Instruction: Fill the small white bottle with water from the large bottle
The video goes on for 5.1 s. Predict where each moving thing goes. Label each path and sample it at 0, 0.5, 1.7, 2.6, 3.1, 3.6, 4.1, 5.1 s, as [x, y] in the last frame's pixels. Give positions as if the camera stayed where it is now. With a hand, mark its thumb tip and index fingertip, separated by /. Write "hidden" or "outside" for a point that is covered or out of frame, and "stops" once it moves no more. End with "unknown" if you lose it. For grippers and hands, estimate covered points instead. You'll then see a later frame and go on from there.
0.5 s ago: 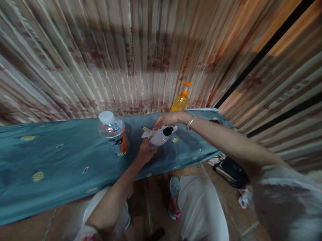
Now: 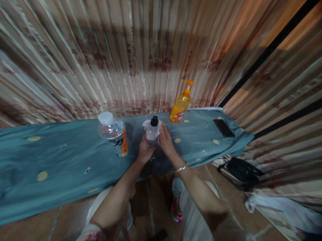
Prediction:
small white bottle with black cap: [152, 133] [155, 130] [157, 133] [154, 131] [152, 131] [149, 130] [147, 128] [186, 114]
white tissue: [159, 131] [160, 133] [165, 126] [160, 138] [163, 142] [157, 142] [159, 147] [156, 143]
right hand: [157, 127]/[155, 121] [154, 139]/[158, 127] [159, 137]/[163, 123] [156, 147]/[158, 134] [166, 144]/[161, 139] [160, 151]/[152, 150] [158, 145]/[159, 133] unknown

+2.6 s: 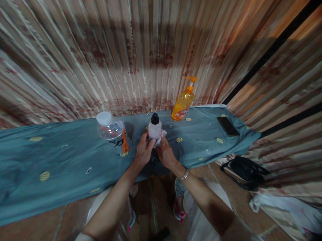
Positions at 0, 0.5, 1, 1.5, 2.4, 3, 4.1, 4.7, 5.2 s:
small white bottle with black cap: [155, 131] [153, 131] [150, 129] [148, 127] [190, 112] [187, 113] [187, 117] stops
white tissue: [161, 137] [165, 141] [158, 141] [160, 146] [158, 142] [158, 142] [160, 144] [157, 141] [157, 139]
right hand: [157, 146]/[159, 133] [168, 143]/[162, 138] [161, 151]/[154, 149] [160, 144]/[161, 132] unknown

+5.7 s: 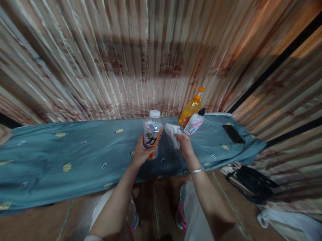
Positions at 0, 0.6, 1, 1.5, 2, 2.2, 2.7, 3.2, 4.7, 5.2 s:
large clear plastic water bottle: [152, 134] [151, 138] [161, 138] [158, 134] [146, 129] [147, 129] [135, 133] [139, 133] [138, 136] [139, 136]
white tissue: [173, 133] [155, 125] [159, 124] [169, 126] [157, 132] [157, 136] [147, 133] [149, 135] stops
left hand: [156, 146]/[149, 137] [155, 146]/[149, 133] [153, 147]/[151, 133] [156, 148]/[148, 133] [151, 145]/[139, 129] [145, 142]/[139, 130] [146, 144]/[139, 137] [146, 144]/[136, 133] unknown
right hand: [172, 132]/[169, 132] [158, 142]/[149, 132] [159, 127]/[160, 130] [167, 121]/[163, 124] [152, 136]/[152, 127] [152, 136]/[151, 130] [142, 146]/[144, 128] [148, 140]/[147, 128] [149, 139]/[148, 132] [148, 139]/[148, 128]

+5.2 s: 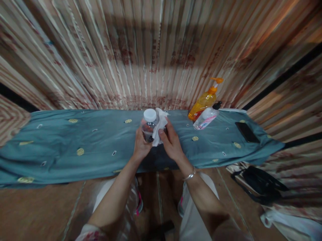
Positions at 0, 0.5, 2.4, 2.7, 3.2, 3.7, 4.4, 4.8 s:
large clear plastic water bottle: [150, 127] [150, 126] hidden [138, 124] stops
white tissue: [159, 126] [160, 136] [178, 139] [195, 137] [175, 121] [166, 147] [169, 132] [155, 150]
right hand: [159, 130]/[159, 119] [158, 132]/[155, 129] [184, 145]/[177, 139] [198, 142]/[195, 137] [174, 125]/[173, 122] [174, 153]/[166, 147] [171, 139]/[169, 134] [162, 156]/[155, 149]

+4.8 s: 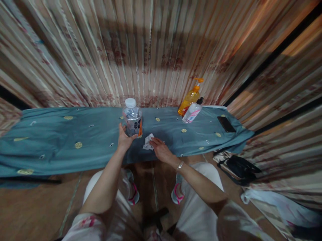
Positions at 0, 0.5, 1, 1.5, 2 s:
white tissue: [148, 142] [184, 128] [150, 138] [167, 132] [172, 135]
left hand: [138, 135]/[121, 122] [132, 137]/[115, 125] [143, 156]/[138, 150] [154, 154]/[150, 148] [155, 139]/[162, 142]
right hand: [155, 147]/[148, 141] [179, 133]/[181, 129] [156, 143]/[150, 141] [168, 138]/[167, 131] [152, 155]/[148, 146]

